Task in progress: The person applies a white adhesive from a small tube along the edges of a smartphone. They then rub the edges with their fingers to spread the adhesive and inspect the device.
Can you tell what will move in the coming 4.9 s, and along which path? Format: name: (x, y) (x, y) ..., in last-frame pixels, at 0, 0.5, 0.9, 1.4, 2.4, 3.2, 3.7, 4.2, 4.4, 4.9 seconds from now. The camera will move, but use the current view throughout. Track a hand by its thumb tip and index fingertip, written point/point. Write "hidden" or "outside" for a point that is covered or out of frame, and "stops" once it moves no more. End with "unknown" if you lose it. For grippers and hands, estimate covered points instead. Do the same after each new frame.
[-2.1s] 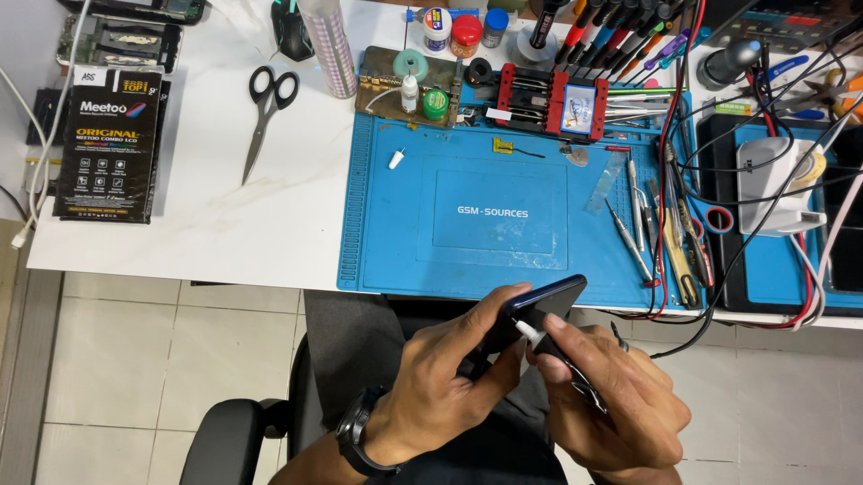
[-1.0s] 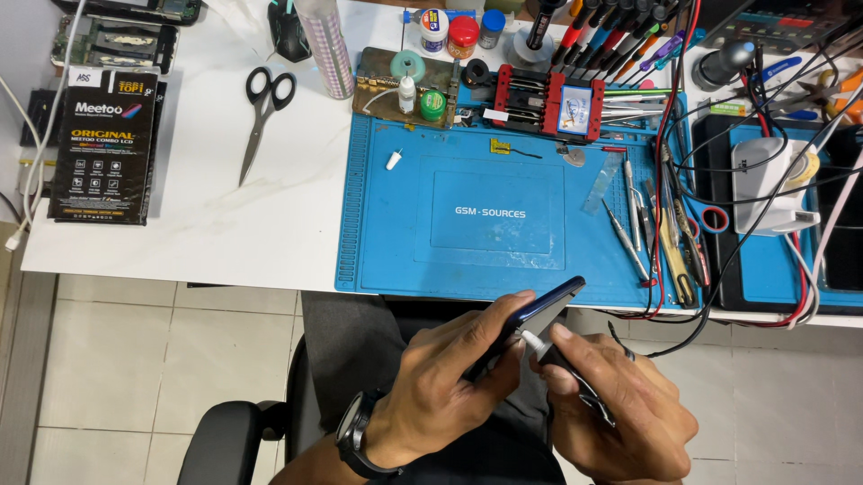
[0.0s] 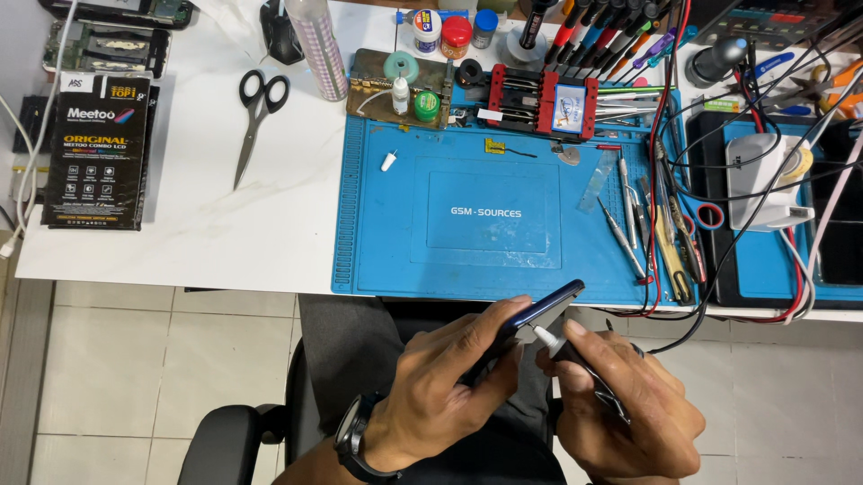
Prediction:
small black adhesive tube with white nozzle: (577, 364) (567, 369) (573, 369) (576, 371) (576, 372) (589, 368) (588, 367) (627, 371) (611, 369) (608, 370)
left hand: (523, 350)/(514, 298) (521, 349)/(512, 300) (522, 352)/(513, 303) (529, 356)/(516, 306) (520, 355)/(507, 309) (520, 359)/(506, 311) (517, 360)/(502, 313) (508, 364)/(491, 317) stops
right hand: (569, 358)/(578, 324) (559, 362)/(573, 335) (564, 367)/(573, 333) (569, 366)/(579, 336) (565, 372)/(578, 336) (583, 364)/(590, 331) (580, 367)/(589, 337) (625, 376)/(623, 336) (608, 373)/(614, 338) (605, 373)/(604, 333)

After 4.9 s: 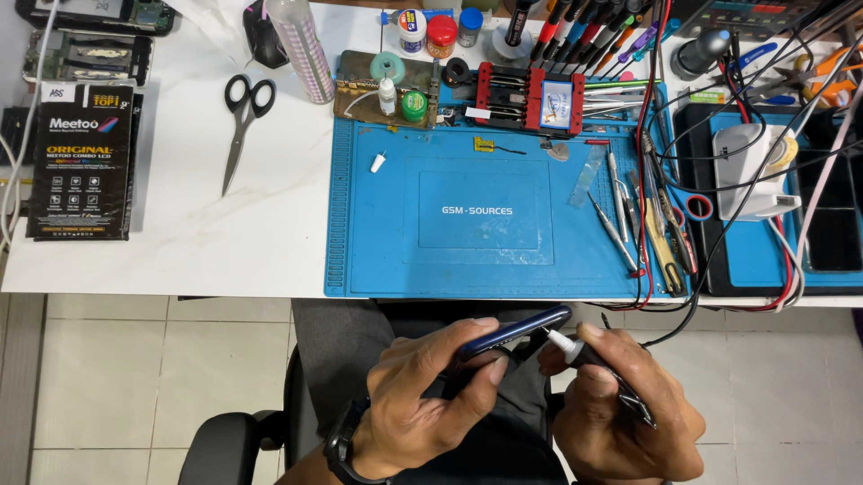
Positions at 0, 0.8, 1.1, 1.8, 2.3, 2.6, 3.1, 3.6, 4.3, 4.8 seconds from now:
dark blue smartphone: (510, 337) (509, 339) (508, 339) (486, 337) (477, 321) (478, 322) (494, 341) stops
small black adhesive tube with white nozzle: (597, 365) (597, 368) (599, 367) (676, 373) (585, 377) (561, 377) (551, 392) (556, 396) stops
left hand: (499, 365)/(480, 322) (498, 366)/(475, 322) (498, 365)/(476, 324) (476, 355)/(431, 324) (485, 337)/(462, 309) (482, 342)/(448, 314) (490, 362)/(458, 337) (490, 364)/(460, 347) (491, 369)/(462, 353) (481, 371)/(452, 359)
right hand: (594, 368)/(593, 328) (595, 369)/(595, 333) (599, 369)/(594, 329) (684, 362)/(683, 335) (587, 373)/(585, 336) (560, 371)/(554, 334) (548, 393)/(542, 350) (555, 395)/(548, 352) (553, 402)/(544, 357) (554, 403)/(548, 357)

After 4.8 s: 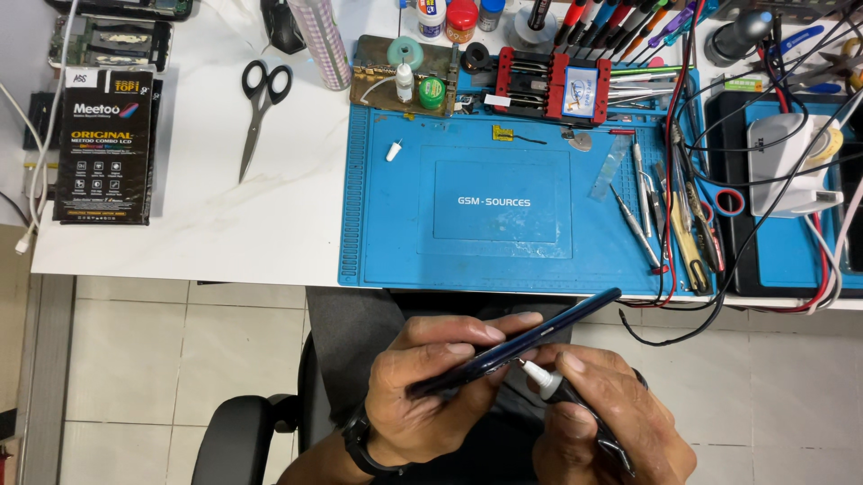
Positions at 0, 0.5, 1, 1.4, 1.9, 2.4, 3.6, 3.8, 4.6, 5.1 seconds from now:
dark blue smartphone: (512, 348) (510, 339) (501, 324) (498, 313) (499, 299) (501, 303) (492, 308) (494, 310) (486, 316) (479, 318)
small black adhesive tube with white nozzle: (576, 404) (571, 391) (553, 374) (549, 355) (536, 338) (542, 342) (566, 340) (569, 341) (582, 342) (588, 338)
left hand: (496, 370)/(467, 359) (495, 365)/(472, 358) (484, 354)/(438, 333) (475, 344)/(427, 329) (470, 326)/(421, 316) (470, 330)/(418, 320) (459, 338)/(396, 334) (459, 343)/(395, 334) (450, 351)/(377, 344) (443, 355)/(369, 347)
right hand: (572, 407)/(567, 359) (569, 394)/(565, 347) (547, 380)/(553, 337) (546, 352)/(552, 323) (530, 338)/(544, 316) (538, 340)/(550, 315) (563, 337)/(577, 312) (567, 339)/(581, 314) (579, 339)/(595, 317) (589, 336)/(605, 314)

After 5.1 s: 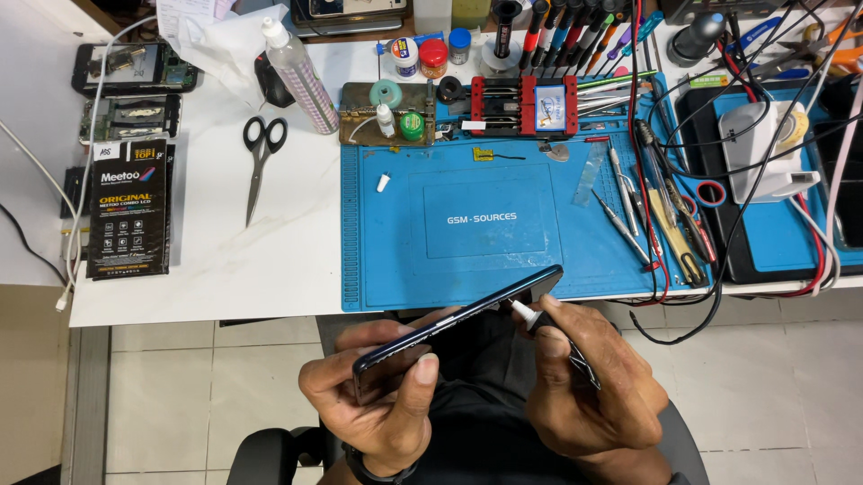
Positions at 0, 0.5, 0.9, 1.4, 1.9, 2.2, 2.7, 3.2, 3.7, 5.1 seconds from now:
dark blue smartphone: (454, 326) (451, 326) (448, 327) (443, 328) (442, 329) (444, 329) (442, 330) (439, 330) (433, 331) (435, 241)
small black adhesive tube with white nozzle: (554, 334) (561, 330) (569, 326) (581, 321) (591, 319) (587, 322) (597, 318) (596, 317) (598, 318) (614, 274)
left hand: (425, 363)/(354, 361) (422, 363)/(352, 361) (419, 365)/(347, 364) (417, 367)/(343, 366) (414, 368)/(342, 369) (415, 369)/(345, 368) (414, 368)/(344, 367) (408, 367)/(335, 368) (401, 367)/(328, 366) (389, 194)/(366, 199)
right hand: (554, 332)/(567, 310) (561, 330)/(571, 308) (570, 324)/(581, 304) (581, 321)/(594, 301) (596, 315)/(601, 297) (585, 321)/(597, 301) (600, 314)/(609, 298) (598, 313)/(602, 292) (599, 312)/(607, 296) (610, 267)/(595, 255)

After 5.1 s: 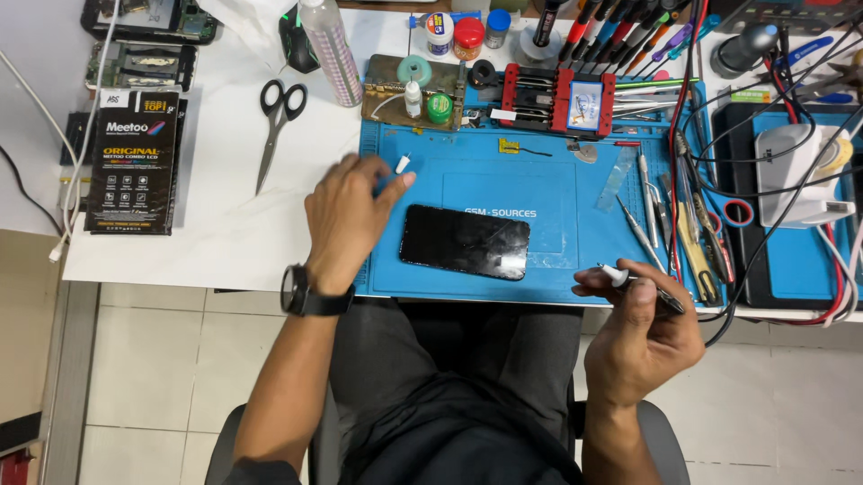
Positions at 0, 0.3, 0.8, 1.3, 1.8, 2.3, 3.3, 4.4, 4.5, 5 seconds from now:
small black adhesive tube with white nozzle: (645, 288) (629, 271) (598, 301) (595, 304) (598, 304) (595, 306) (600, 302) (600, 311) (598, 309) (547, 299)
small white tube cap: (402, 164) (454, 186) (514, 276) (513, 282) (512, 283) (512, 284) (513, 283) (509, 291) (508, 291) (481, 288)
left hand: (411, 177)/(386, 180) (456, 191)/(450, 190) (516, 291)/(509, 266) (519, 298)/(510, 270) (517, 298)/(509, 271) (514, 301)/(509, 275) (510, 294)/(515, 272) (509, 299)/(508, 278) (506, 300)/(507, 279) (479, 288)/(492, 278)
right hand: (643, 281)/(625, 266) (621, 269)/(614, 248) (579, 307)/(582, 276) (578, 304)/(582, 277) (579, 305)/(581, 277) (575, 304)/(579, 279) (577, 299)/(578, 274) (579, 307)/(576, 278) (575, 307)/(577, 278) (520, 308)/(523, 282)

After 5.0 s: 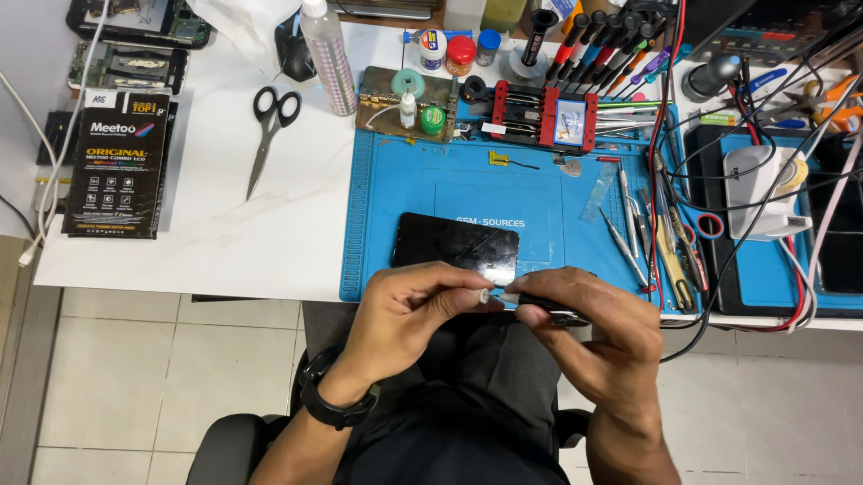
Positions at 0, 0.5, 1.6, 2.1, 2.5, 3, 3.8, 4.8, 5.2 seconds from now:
dark blue smartphone: (456, 249) (456, 249) (456, 249) (456, 249) (455, 251) (472, 265) (536, 306) (534, 314) (534, 316)
small black adhesive tube with white nozzle: (546, 304) (495, 299) (468, 263) (407, 181) (392, 158) stops
small white tube cap: (481, 295) (447, 292) (421, 271) (374, 196) (403, 178) stops
left hand: (476, 295)/(489, 286) (449, 286)/(464, 290) (432, 267)/(437, 259) (374, 242)/(343, 222) (426, 240)/(385, 211) (443, 264)/(421, 248) (494, 335)/(462, 300) (491, 341)/(466, 310) (490, 342)/(453, 314)
right hand: (518, 314)/(520, 289) (477, 305)/(478, 282) (446, 261)/(444, 250) (395, 205)/(430, 163) (473, 267)/(482, 204) (496, 275)/(526, 226) (497, 394)/(560, 334) (487, 434)/(528, 365) (524, 440)/(558, 373)

